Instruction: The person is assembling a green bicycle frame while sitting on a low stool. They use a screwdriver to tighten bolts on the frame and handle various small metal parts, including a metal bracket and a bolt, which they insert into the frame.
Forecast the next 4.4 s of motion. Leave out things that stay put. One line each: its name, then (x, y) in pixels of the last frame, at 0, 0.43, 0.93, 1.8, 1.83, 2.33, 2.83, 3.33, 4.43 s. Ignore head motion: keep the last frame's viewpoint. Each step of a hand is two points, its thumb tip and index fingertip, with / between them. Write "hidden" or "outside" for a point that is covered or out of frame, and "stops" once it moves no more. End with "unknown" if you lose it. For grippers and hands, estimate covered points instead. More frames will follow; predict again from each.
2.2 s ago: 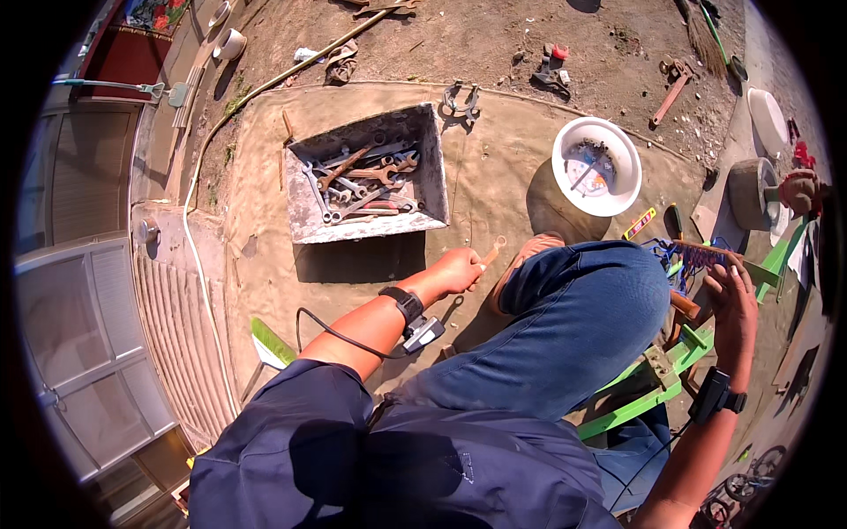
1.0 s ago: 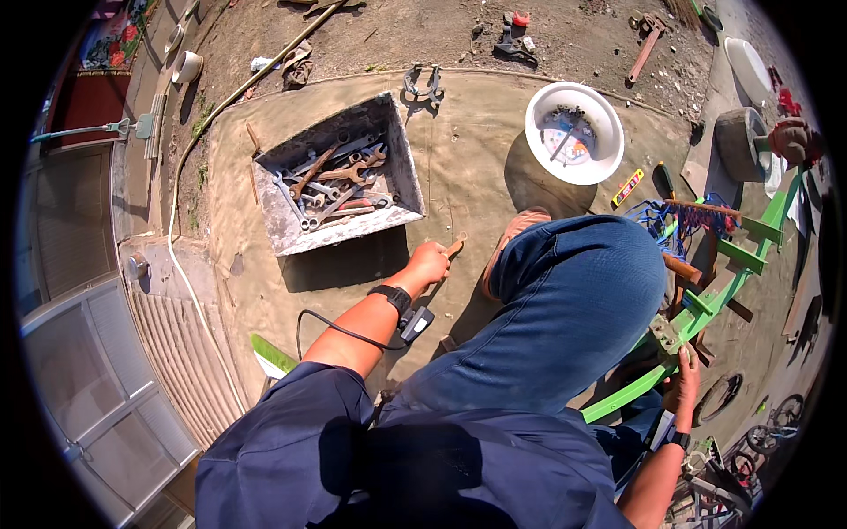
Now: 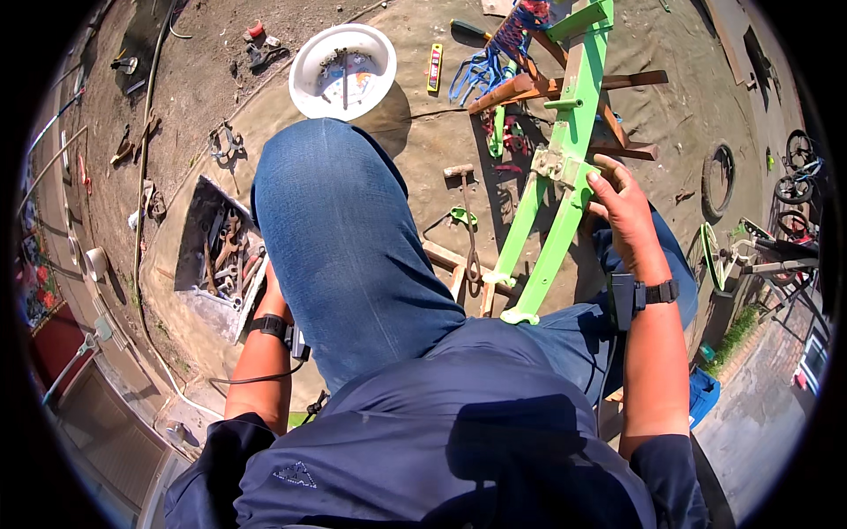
left hand: (295, 251)/(294, 252) (270, 229)/(271, 230) (230, 138)/(236, 138) outside outside (331, 16)/outside (343, 40)/(343, 25) (393, 111)/(391, 91) (332, 446)/(335, 442)
right hand: (593, 173)/(596, 159) (738, 199)/(729, 183) (687, 301)/(681, 293) (536, 363)/(531, 359) (534, 363)/(529, 358) (569, 346)/(565, 341) (694, 311)/(690, 301) (685, 145)/(674, 141) (593, 167)/(603, 173)

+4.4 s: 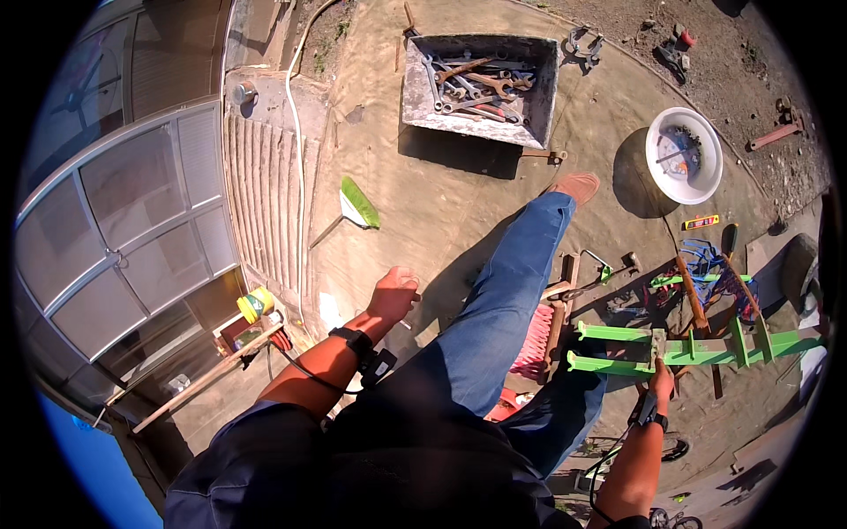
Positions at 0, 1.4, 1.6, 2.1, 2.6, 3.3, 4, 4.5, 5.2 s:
wooden folding stool with red woven seat: (540, 336) (540, 336) (540, 336) (540, 336) (533, 336) (522, 331) (506, 316) (495, 284) (492, 269)
left hand: (417, 280)/(414, 274) (438, 315)/(439, 309) (440, 319)/(441, 314) (442, 320)/(443, 315) (459, 249)/(456, 241) (568, 308)/(576, 293) (523, 301)/(534, 287) (519, 277)/(539, 273) (515, 290)/(538, 284)
right hand: (660, 359)/(656, 365) (665, 359)/(665, 356) (671, 350)/(668, 348) (660, 343)/(657, 341) (525, 380)/(526, 377) (527, 358)/(540, 356) (516, 345)/(524, 346) (523, 343)/(516, 333) (463, 265)/(460, 257)

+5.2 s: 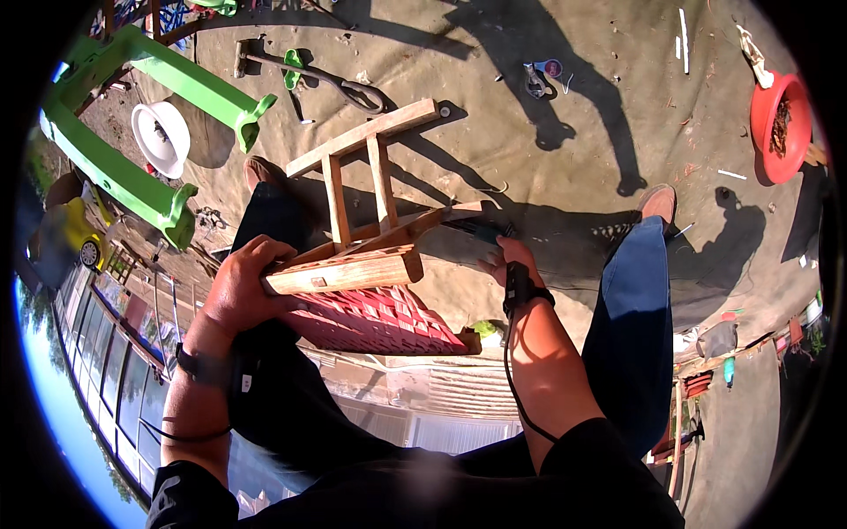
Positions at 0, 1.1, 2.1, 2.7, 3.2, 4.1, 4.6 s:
wooden folding stool with red woven seat: (364, 284) (260, 224) stops
hex key set in green holder: (479, 229) (137, 434) (32, 230) hidden hidden hidden hidden
single dark hex key: (301, 98) (301, 98) (301, 98) (301, 98) (301, 98) (335, 87) (292, 121)
left hand: (299, 305)/(290, 255) (139, 365)/(141, 318) (95, 306)/(105, 267) (64, 274)/(82, 247) (112, 204)/(121, 202) (323, 127)/(336, 114) (270, 116)/(275, 113)

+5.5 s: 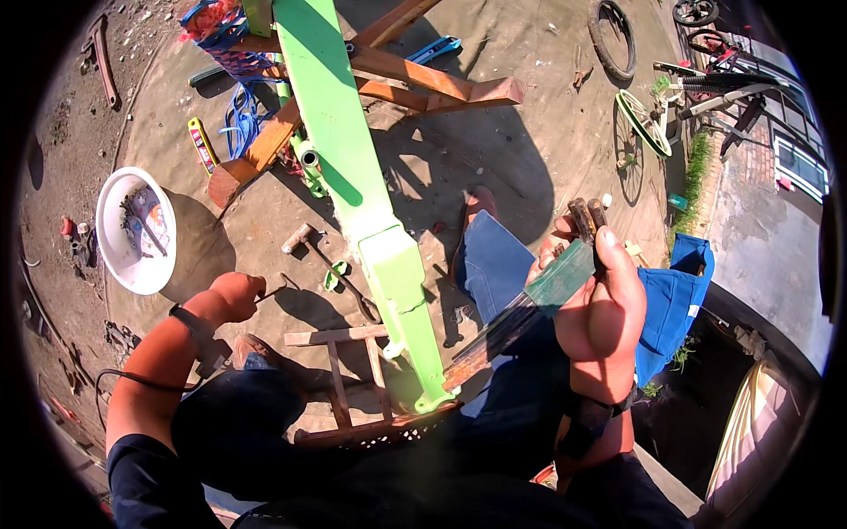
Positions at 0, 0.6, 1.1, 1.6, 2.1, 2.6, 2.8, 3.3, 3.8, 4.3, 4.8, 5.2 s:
hex key set in green holder: (556, 284) (604, 243) (574, 240) (567, 232) (567, 232) (567, 234) (567, 234) (564, 236) (560, 244) (517, 211) (487, 195) hidden
single dark hex key: (273, 292) (285, 356) (299, 286) (339, 237) (348, 233) (346, 240) (348, 240) (349, 239) (352, 235) (311, 255) (272, 276) (289, 309)
left hand: (253, 305)/(259, 296) (294, 384)/(301, 357) (310, 294)/(296, 279) (326, 252)/(327, 236) (331, 246)/(333, 233) (328, 248)/(326, 241) (327, 247)/(324, 242) (330, 243)/(329, 233) (329, 240)/(330, 232) (300, 247)/(293, 232) (273, 259)/(256, 236) (235, 285)/(228, 271)
right hand: (610, 227)/(565, 217) (642, 156)/(609, 134) (624, 157)/(593, 136) (612, 157)/(578, 142) (614, 158)/(579, 146) unknown

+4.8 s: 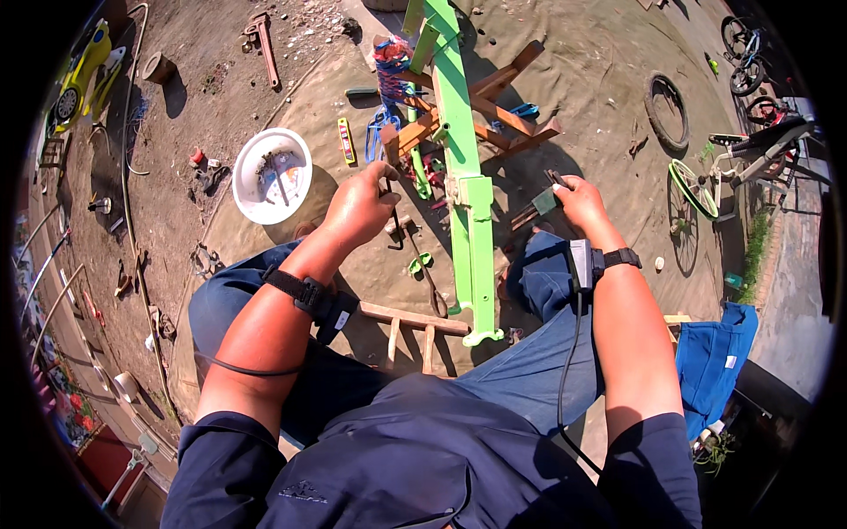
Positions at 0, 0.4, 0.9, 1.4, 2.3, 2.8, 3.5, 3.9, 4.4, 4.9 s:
hex key set in green holder: (543, 202) hidden hidden hidden (552, 180) stops
single dark hex key: (392, 205) (413, 191) (454, 198) (430, 202) (448, 196) (449, 195) (446, 216) (447, 221) (439, 197) (441, 198)
left hand: (395, 197)/(388, 181) (387, 170)/(382, 167) (438, 216)/(437, 204) (427, 219)/(424, 201) (448, 204)/(439, 202) (450, 200)/(445, 200) (447, 189)/(450, 196) (444, 198)/(449, 198) (432, 184)/(431, 189) (438, 204)/(433, 196)
right hand: (557, 183)/(558, 177) (521, 178)/(512, 168) (483, 194)/(475, 199) (489, 194)/(502, 186) (474, 215)/(465, 185) (473, 215)/(464, 185) (471, 215)/(481, 190) (468, 216)/(476, 202) (465, 219)/(474, 206) (469, 217)/(475, 208)

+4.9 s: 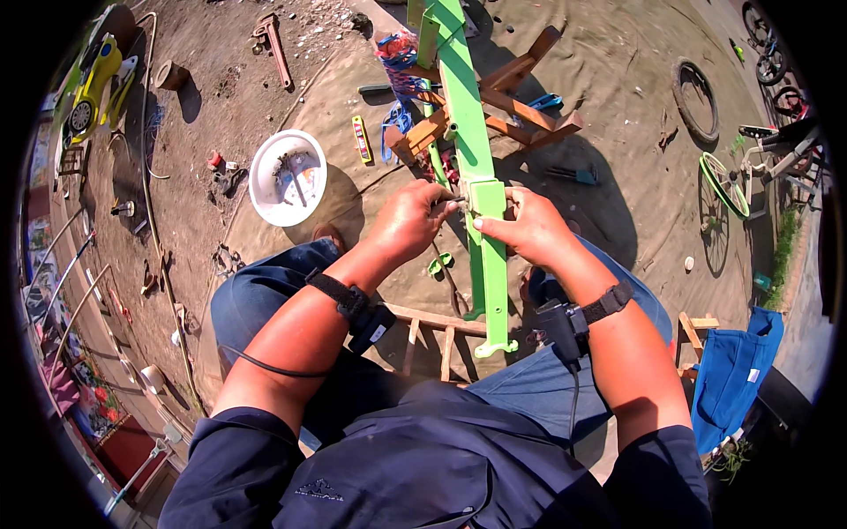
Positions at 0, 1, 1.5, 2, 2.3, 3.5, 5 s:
single dark hex key: (454, 201) (461, 238) (454, 202) (460, 202) (453, 239) (464, 197) hidden
left hand: (451, 208)/(446, 199) (451, 217)/(453, 200) (445, 184)/(438, 184) (456, 205)/(451, 203) (455, 204)/(447, 210) (467, 199)/(459, 200) (464, 197)/(467, 211)

